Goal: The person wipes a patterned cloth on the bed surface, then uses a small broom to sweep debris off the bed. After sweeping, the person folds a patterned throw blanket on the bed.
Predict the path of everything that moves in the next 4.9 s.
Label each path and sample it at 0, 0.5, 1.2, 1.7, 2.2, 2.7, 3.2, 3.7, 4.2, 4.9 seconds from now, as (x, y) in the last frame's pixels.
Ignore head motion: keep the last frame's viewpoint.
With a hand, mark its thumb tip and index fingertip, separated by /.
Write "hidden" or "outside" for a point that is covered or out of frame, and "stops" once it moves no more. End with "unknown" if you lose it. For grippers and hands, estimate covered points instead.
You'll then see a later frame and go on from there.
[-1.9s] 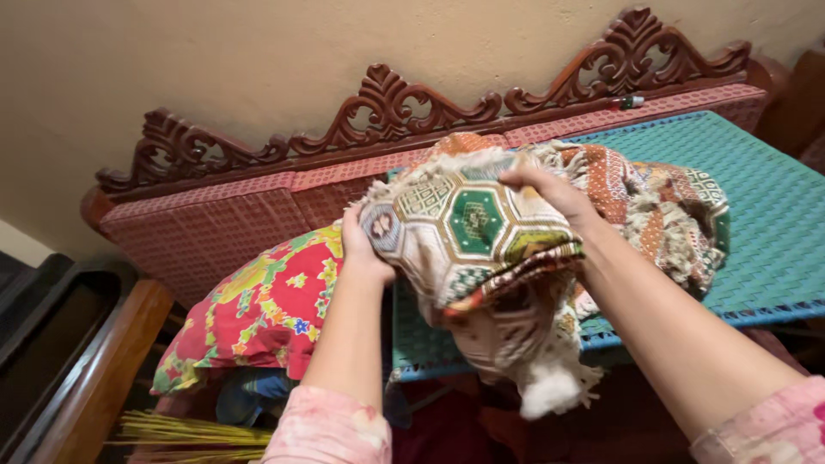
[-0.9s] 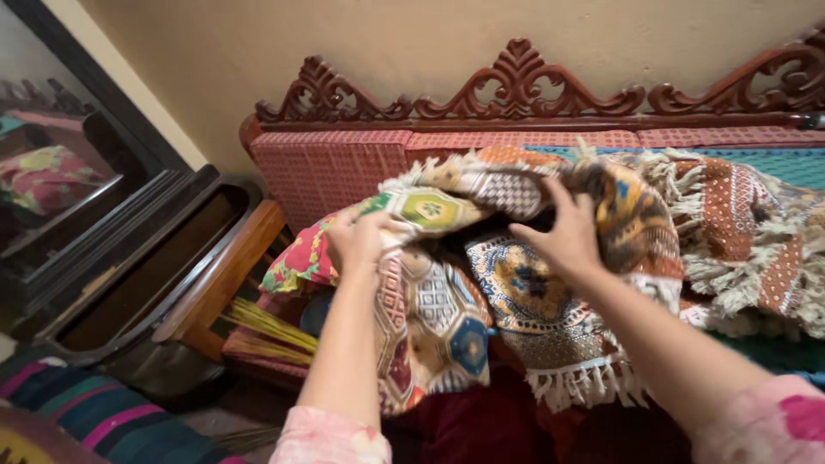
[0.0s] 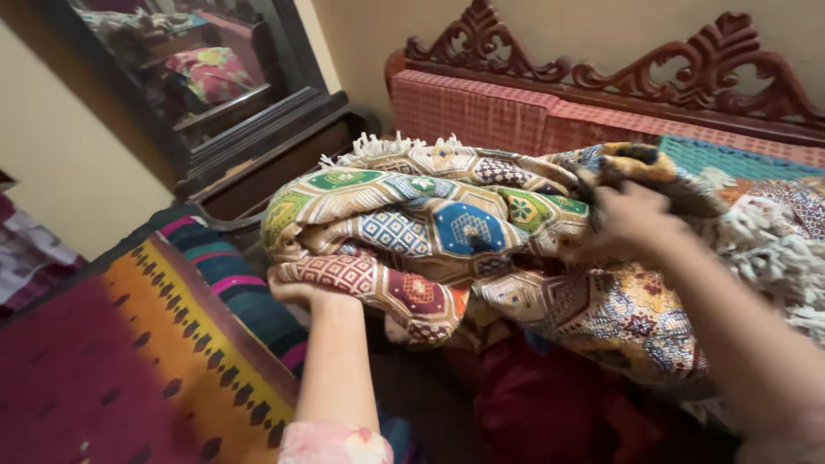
hexagon-patterned fringed throw blanket: (483, 245) (318, 267) outside outside outside outside outside outside outside outside
left hand: (321, 233)/(331, 213) (170, 359)/(184, 330) outside outside outside outside outside outside outside outside
right hand: (573, 254)/(604, 209) (422, 119)/(405, 105) outside/(128, 422) (184, 426)/(149, 427) outside outside outside outside outside outside

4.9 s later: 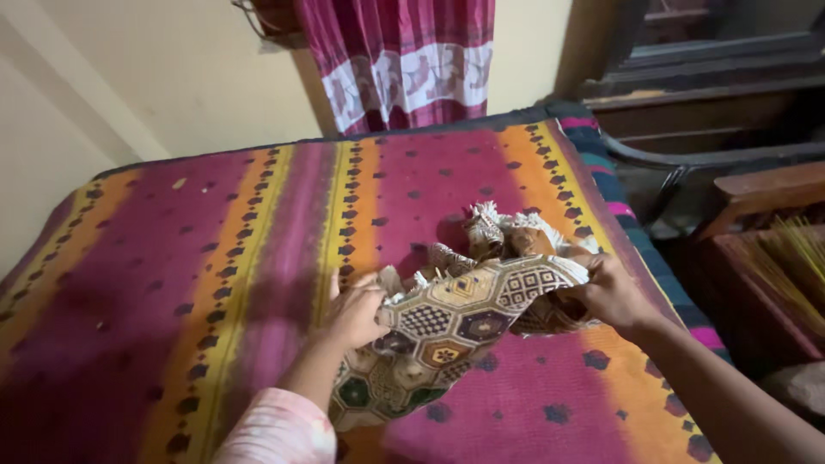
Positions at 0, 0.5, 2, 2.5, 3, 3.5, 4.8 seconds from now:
hexagon-patterned fringed throw blanket: (458, 316) (470, 317) (470, 419) (492, 377) (526, 354) (478, 318) (351, 342)
left hand: (385, 328)/(384, 302) (440, 271)/(439, 265) (475, 320)/(493, 292) (459, 443)/(440, 329) (447, 302)/(454, 277) (386, 233)/(404, 159) (201, 286)/(211, 278)
right hand: (561, 294)/(554, 286) (516, 309)/(521, 290) (520, 300)/(475, 335) (568, 279)/(558, 262) (676, 218)/(642, 215) (598, 186)/(568, 159) (506, 299)/(496, 286)

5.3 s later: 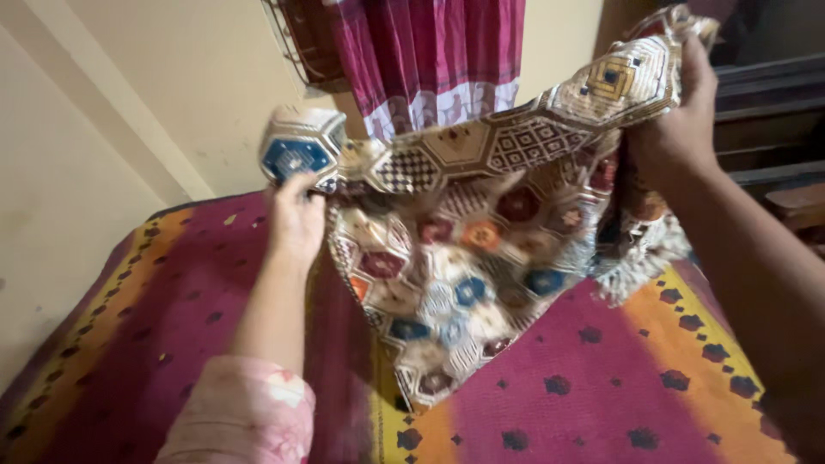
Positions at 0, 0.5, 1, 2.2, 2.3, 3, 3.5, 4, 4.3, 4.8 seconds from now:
hexagon-patterned fringed throw blanket: (477, 226) (521, 322) (540, 360) (517, 325) (510, 311) (473, 177) (483, 289) (494, 321) (501, 323) (550, 340)
left hand: (311, 175)/(301, 160) (297, 307)/(321, 309) (368, 417)/(380, 436) (394, 251)/(405, 256) (393, 226)/(405, 229) (376, 110)/(366, 98) (364, 339)/(367, 342) (354, 392)/(357, 391) (389, 393)/(378, 385) (670, 395)/(675, 374)
right hand: (627, 71)/(650, 28) (611, 394)/(624, 371) (607, 406)/(607, 428) (590, 297)/(585, 299) (586, 265)/(578, 266) (575, 130)/(586, 83) (608, 327)/(616, 333) (651, 388)/(651, 371) (676, 413)/(677, 397) (680, 388)/(662, 365)

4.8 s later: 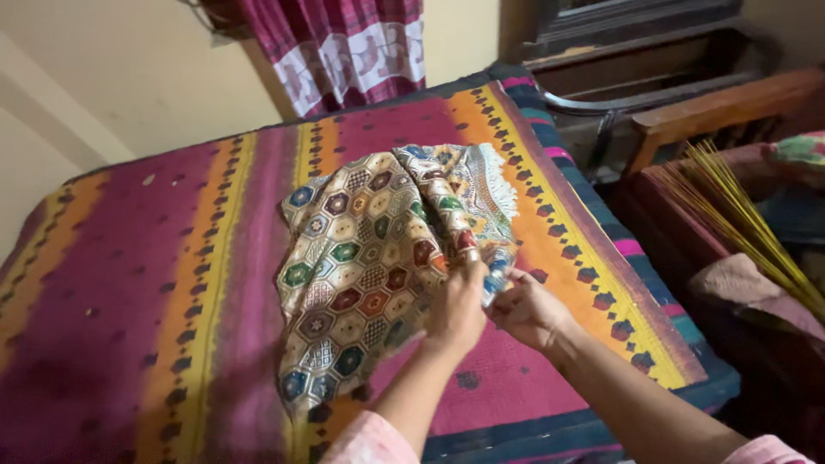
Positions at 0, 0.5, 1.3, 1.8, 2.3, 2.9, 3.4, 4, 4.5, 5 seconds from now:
hexagon-patterned fringed throw blanket: (387, 258) (403, 249) (389, 262) (408, 261) (434, 277) (451, 267) (445, 262) (462, 258) (466, 260) (474, 286)
left hand: (475, 287)/(483, 269) (457, 274)/(474, 259) (433, 195)/(445, 218) (536, 224)/(543, 219) (642, 244)/(648, 227) (630, 228)/(617, 215) (691, 252)/(674, 230) (641, 292)/(605, 298) (598, 294)/(590, 298) (638, 363)/(636, 374)
right hand: (502, 282)/(496, 264) (516, 269)/(502, 270) (472, 238)/(481, 227) (575, 207)/(564, 217) (605, 209)/(587, 221) (668, 140)/(654, 144) (670, 227)/(653, 234) (767, 226)/(758, 214) (799, 226)/(788, 218) (813, 278)/(810, 269)

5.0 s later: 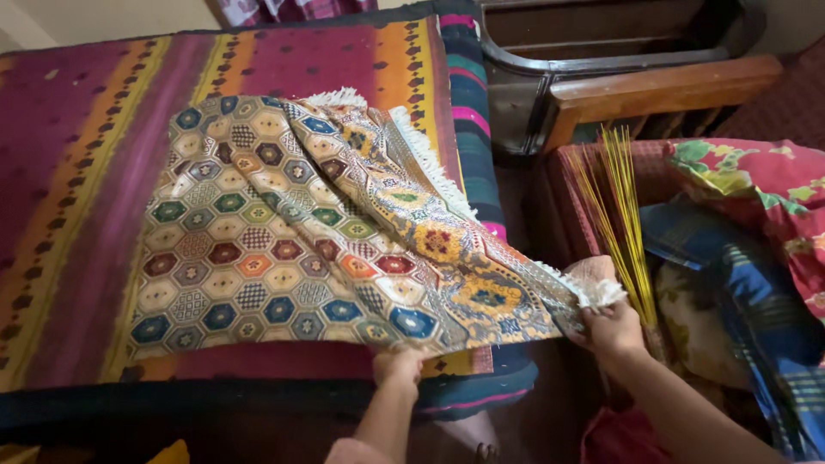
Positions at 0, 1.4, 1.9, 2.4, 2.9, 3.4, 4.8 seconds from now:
hexagon-patterned fringed throw blanket: (329, 238) (320, 248) (320, 248) (320, 248) (320, 248) (320, 248) (258, 231)
left hand: (424, 348)/(417, 357) (168, 270)/(182, 278) (141, 295)/(145, 298) (109, 277)/(109, 276) (122, 292)/(118, 292) (141, 237)/(121, 223) (68, 205)/(85, 199)
right hand: (583, 309)/(589, 299) (258, 282)/(268, 279) (256, 290)/(263, 287) (206, 264)/(216, 262) (134, 313)/(153, 300) (172, 276)/(187, 274) (30, 228)/(32, 225)

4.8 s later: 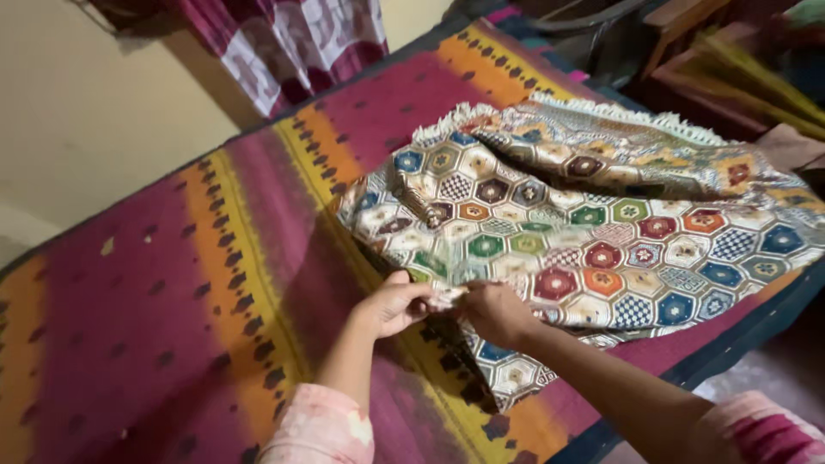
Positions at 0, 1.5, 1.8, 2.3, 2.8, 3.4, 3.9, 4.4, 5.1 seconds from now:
hexagon-patterned fringed throw blanket: (554, 232) (510, 256) (517, 266) (519, 274) (494, 278) (421, 277) (407, 316) (399, 291) (357, 314)
left hand: (432, 288)/(430, 279) (237, 275)/(249, 260) (288, 266)/(291, 244) (284, 333)/(321, 291) (287, 267)/(318, 264) (135, 224)/(153, 200) (54, 339)/(61, 309) (177, 355)/(190, 331) (29, 323)/(9, 292)
right hand: (457, 313)/(448, 312) (430, 304)/(426, 292) (399, 347)/(402, 312) (436, 312)/(406, 292) (346, 220)/(337, 203) (384, 245)/(404, 178) (393, 262)/(388, 260) (266, 211)/(242, 200) (360, 340)/(343, 240)

